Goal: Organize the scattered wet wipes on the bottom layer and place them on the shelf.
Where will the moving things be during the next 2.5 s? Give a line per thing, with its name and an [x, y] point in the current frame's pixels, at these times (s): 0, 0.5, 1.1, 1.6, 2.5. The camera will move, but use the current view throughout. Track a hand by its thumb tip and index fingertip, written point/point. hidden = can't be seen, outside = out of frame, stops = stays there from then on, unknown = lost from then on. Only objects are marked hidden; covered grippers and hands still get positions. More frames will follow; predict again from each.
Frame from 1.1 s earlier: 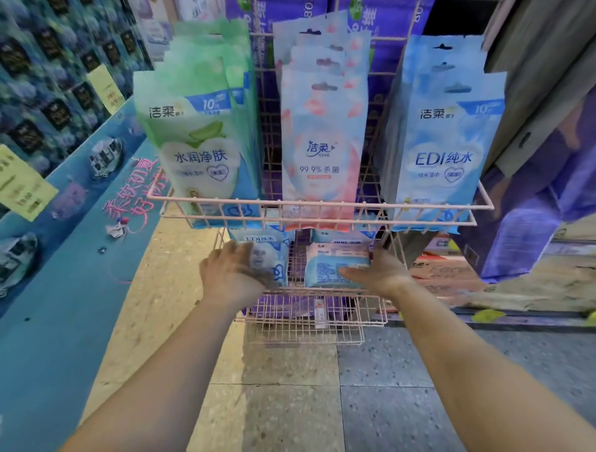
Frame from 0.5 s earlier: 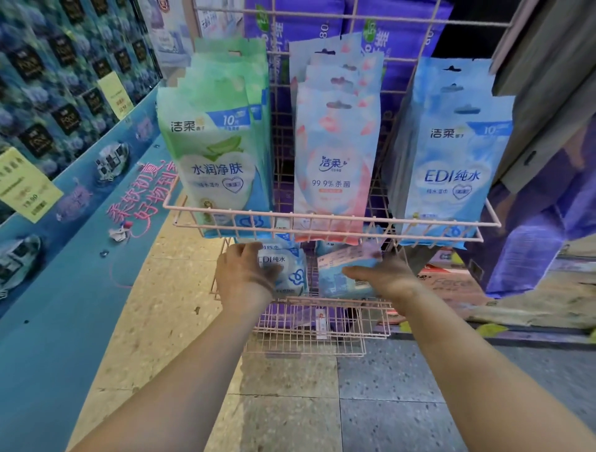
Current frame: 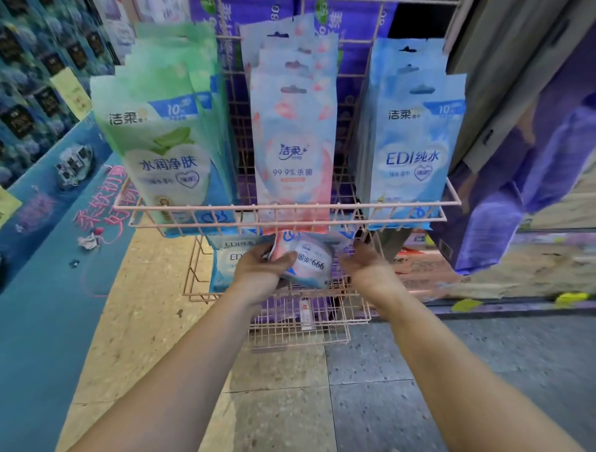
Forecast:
pink and blue 99.9% wet wipes pack: [307, 258] [326, 261] [324, 295] [316, 264] [316, 266]
left hand: [296, 255]/[287, 244] [313, 252]/[298, 248] [306, 273]/[307, 278] [301, 269]/[282, 272] [251, 263]/[241, 246]
right hand: [337, 253]/[338, 243] [339, 250]/[347, 241] [348, 278]/[338, 273] [334, 267]/[336, 253] [322, 258]/[324, 240]

